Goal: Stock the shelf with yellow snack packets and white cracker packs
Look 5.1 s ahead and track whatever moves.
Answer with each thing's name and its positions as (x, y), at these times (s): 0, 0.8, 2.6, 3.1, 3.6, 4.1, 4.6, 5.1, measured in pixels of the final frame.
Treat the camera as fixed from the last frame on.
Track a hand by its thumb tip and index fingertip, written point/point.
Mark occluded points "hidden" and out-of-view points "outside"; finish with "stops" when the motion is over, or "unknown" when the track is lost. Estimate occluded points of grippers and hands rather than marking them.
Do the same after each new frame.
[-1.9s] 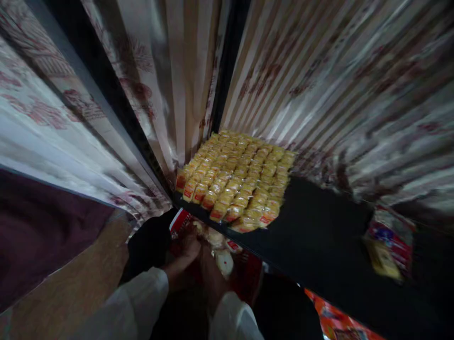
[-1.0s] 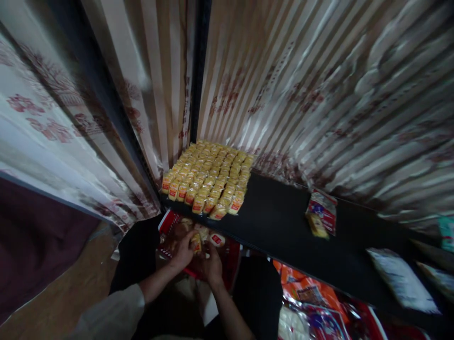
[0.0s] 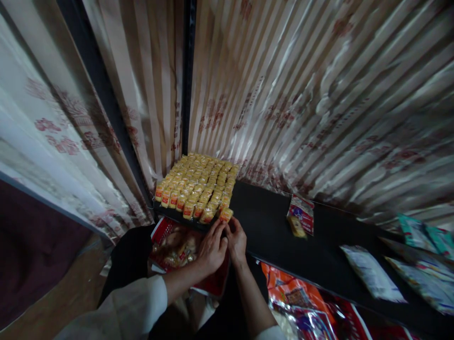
yellow snack packet with red label: hidden hidden hidden hidden (187, 248) (196, 250) (208, 249) (219, 247)

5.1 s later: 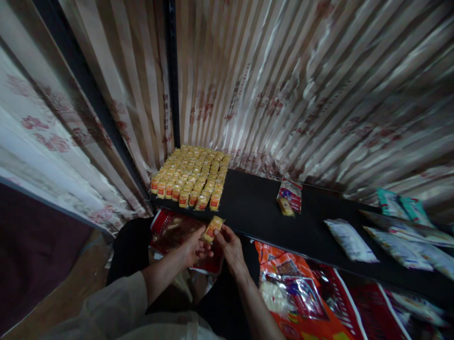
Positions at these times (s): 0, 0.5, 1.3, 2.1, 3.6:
yellow snack packet with red label: (214, 229) (217, 211) (213, 206) stops
left hand: (204, 227)/(211, 237) (208, 226)/(212, 226) (197, 217)/(201, 209) (198, 217)/(203, 208) (203, 213)/(208, 205)
right hand: (215, 231)/(214, 225) (219, 214)/(221, 208) (216, 209)/(220, 202) (216, 210)/(218, 201) (212, 208)/(217, 203)

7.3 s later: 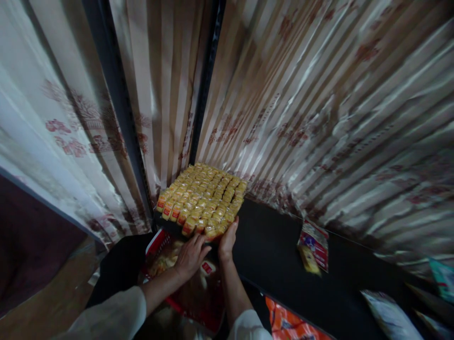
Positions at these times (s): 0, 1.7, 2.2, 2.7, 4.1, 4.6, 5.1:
left hand: (206, 245)/(207, 243) (207, 236)/(207, 241) (207, 236)/(208, 239) (209, 241)/(208, 245) (229, 207)/(231, 197) (239, 202)/(235, 194) (239, 199)/(237, 190)
right hand: (235, 224)/(237, 217) (235, 222)/(235, 213) (236, 222)/(236, 215) (242, 225)/(240, 217) (244, 212)/(238, 203) stops

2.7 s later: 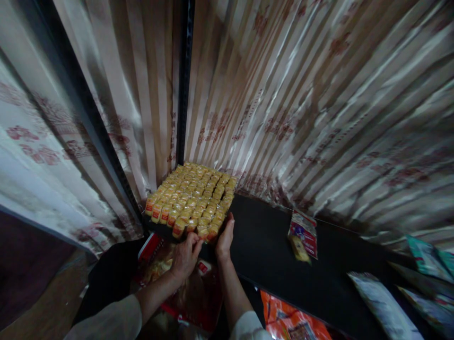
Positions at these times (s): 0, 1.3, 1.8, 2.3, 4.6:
left hand: (199, 241)/(199, 244) (217, 204)/(219, 194) (228, 199)/(224, 191) (228, 196)/(227, 187) (227, 183)/(225, 176)
right hand: (232, 221)/(231, 214) (234, 208)/(228, 199) (233, 207)/(228, 199) (233, 207)/(229, 199) (239, 182)/(234, 177)

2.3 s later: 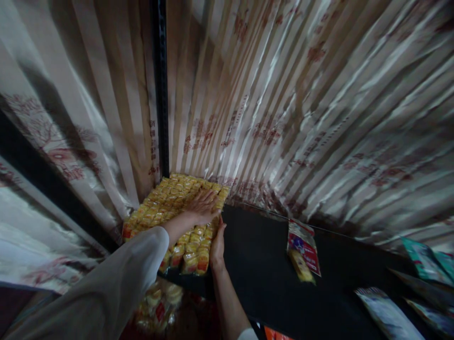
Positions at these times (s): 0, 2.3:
left hand: (218, 211)/(216, 200) (217, 196)/(214, 188)
right hand: (224, 224)/(219, 213) (229, 193)/(225, 187)

